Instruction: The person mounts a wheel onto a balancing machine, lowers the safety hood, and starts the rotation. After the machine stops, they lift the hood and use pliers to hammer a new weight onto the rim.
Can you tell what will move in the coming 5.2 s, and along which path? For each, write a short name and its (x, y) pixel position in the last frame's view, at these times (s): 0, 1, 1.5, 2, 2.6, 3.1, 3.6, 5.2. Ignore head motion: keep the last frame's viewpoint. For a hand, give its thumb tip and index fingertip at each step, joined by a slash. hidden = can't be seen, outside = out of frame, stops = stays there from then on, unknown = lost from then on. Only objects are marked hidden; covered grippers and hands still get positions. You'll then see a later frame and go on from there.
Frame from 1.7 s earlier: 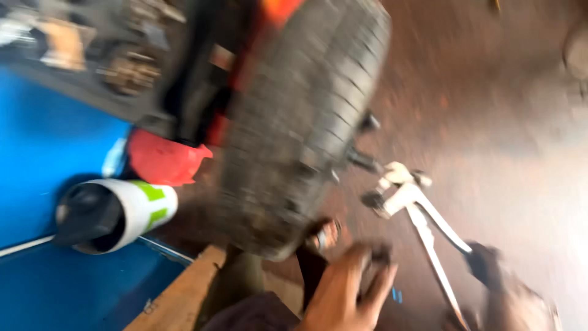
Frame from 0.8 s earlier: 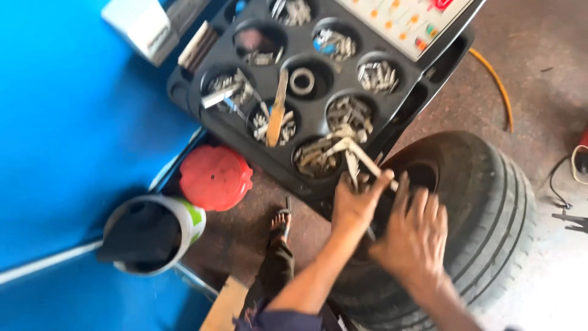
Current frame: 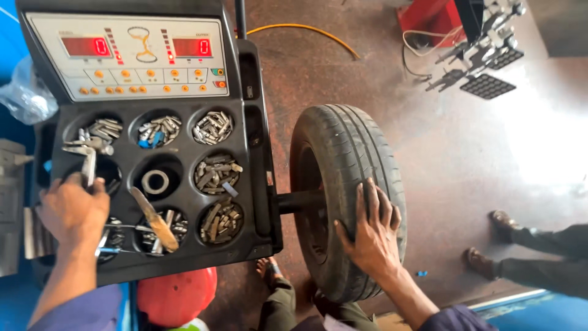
car wheel with black tire: (347, 202) (382, 240) stops
metal wheel weight pliers: (89, 165) (82, 180) stops
left hand: (99, 182)/(87, 183) (131, 198)/(112, 170) unknown
right hand: (338, 225)/(364, 187) (522, 275)/(487, 223) (479, 295)/(536, 233) outside unknown

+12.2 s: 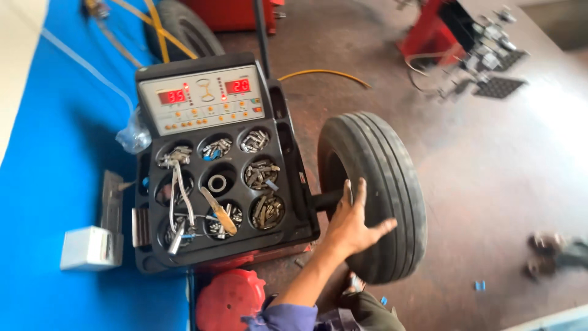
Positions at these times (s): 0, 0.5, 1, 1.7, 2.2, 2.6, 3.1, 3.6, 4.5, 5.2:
car wheel with black tire: (372, 198) (375, 194) (374, 189) (374, 189) (376, 190) (376, 189) (379, 185) (369, 165) stops
metal wheel weight pliers: (179, 188) (179, 188) (179, 188) (179, 188) (179, 188) (179, 188) (179, 188) (179, 188) (192, 172) (316, 175)
left hand: (394, 226)/(357, 177) (416, 195)/(375, 166) (406, 159)/(381, 139) (410, 201)/(363, 179) (405, 187)/(362, 168) (404, 188)/(362, 169) (380, 206)/(339, 196) (190, 258)/(191, 255) (167, 230)/(165, 231) (240, 173)/(245, 169)

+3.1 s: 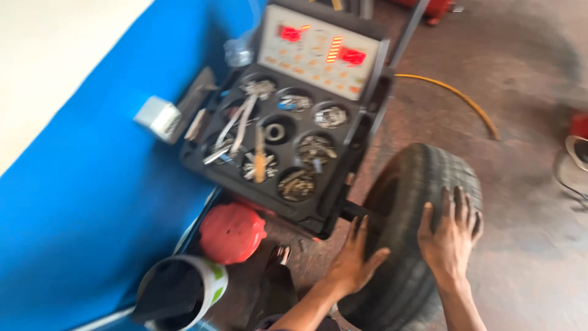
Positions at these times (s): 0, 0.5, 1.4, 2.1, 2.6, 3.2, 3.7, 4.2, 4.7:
car wheel with black tire: (413, 234) (418, 210) stops
metal wheel weight pliers: (241, 118) (241, 118) (255, 112) (351, 184) (478, 274) (488, 274) (469, 274) (434, 260) (451, 253)
small metal wheel weight: hidden hidden hidden (294, 139) (471, 204) (452, 218) (440, 219) (448, 220) (454, 210)
left hand: (388, 253)/(360, 216) (210, 178)/(214, 176) (213, 146)/(212, 146) (287, 138)/(294, 137) (469, 201)/(470, 202) (456, 218)/(452, 217) (443, 217)/(438, 222) (449, 221)/(448, 217) (459, 208)/(460, 203)
right hand: (426, 207)/(443, 188) (238, 119)/(241, 102) (248, 109)/(255, 95) (332, 201)/(336, 187) (480, 287)/(465, 281) (492, 289)/(488, 279) (479, 293)/(467, 278) (445, 285)/(432, 276) (451, 281)/(451, 268)

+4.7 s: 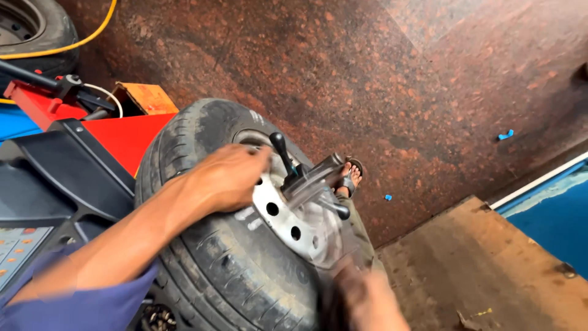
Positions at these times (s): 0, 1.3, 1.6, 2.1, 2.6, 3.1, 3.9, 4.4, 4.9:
car wheel with black tire: (255, 221) (223, 210) (224, 217) (235, 246) outside (184, 313) (192, 302) (210, 263) (226, 203)
metal wheel weight pliers: (326, 207) hidden (77, 284) outside outside outside outside outside (48, 202)
left hand: (255, 185)/(258, 163) (248, 322)/(213, 282) (289, 268)/(264, 249) (333, 316)/(300, 293) outside outside outside outside outside

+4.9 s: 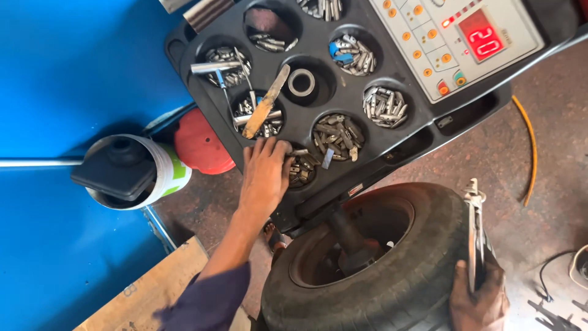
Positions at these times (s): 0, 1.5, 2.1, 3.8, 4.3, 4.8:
metal wheel weight pliers: (475, 230) (389, 176) (380, 195) (221, 42) stops
left hand: (291, 161)/(288, 151) (372, 249)/(370, 248) (370, 252)/(367, 251) unknown
right hand: (459, 264)/(482, 263) (443, 217)/(429, 192) (434, 217)/(417, 201) (334, 98)/(388, 51) unknown

